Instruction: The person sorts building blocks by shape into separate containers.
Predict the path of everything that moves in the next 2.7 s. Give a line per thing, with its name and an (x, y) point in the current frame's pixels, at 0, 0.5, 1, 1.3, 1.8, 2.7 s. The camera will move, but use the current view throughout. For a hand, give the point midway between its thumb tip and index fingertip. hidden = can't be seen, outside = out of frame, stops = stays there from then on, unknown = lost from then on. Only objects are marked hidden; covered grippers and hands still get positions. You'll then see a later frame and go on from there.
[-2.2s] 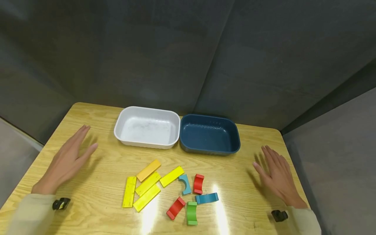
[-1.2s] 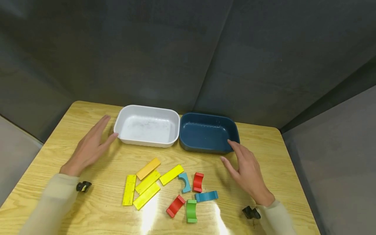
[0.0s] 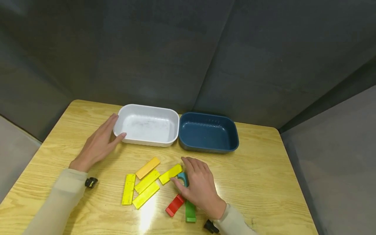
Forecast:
yellow rectangular block: (170, 174) (170, 174) (170, 174) (169, 173) (170, 174) (169, 166)
right hand: (183, 167) (178, 170) (174, 174) (174, 174) (174, 172) (174, 164)

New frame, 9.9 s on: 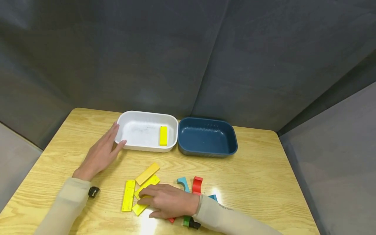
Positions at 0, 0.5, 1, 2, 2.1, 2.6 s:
yellow rectangular block: (144, 204) (146, 204) (147, 204) (149, 185) (149, 181) (151, 163)
right hand: (149, 207) (153, 203) (154, 200) (159, 182) (159, 179) (162, 162)

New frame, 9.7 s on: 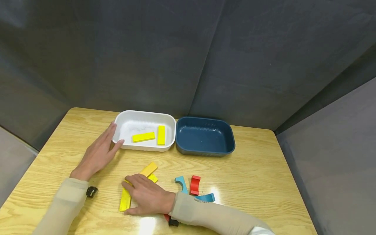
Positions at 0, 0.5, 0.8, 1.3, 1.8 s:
yellow rectangular block: (126, 196) (126, 194) (125, 194) (129, 189) (134, 175)
right hand: (131, 195) (130, 194) (130, 193) (133, 187) (140, 175)

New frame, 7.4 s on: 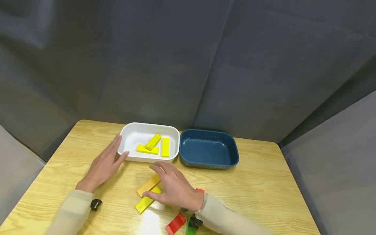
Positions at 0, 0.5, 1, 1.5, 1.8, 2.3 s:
right hand: (153, 177) (152, 187) (153, 195) stops

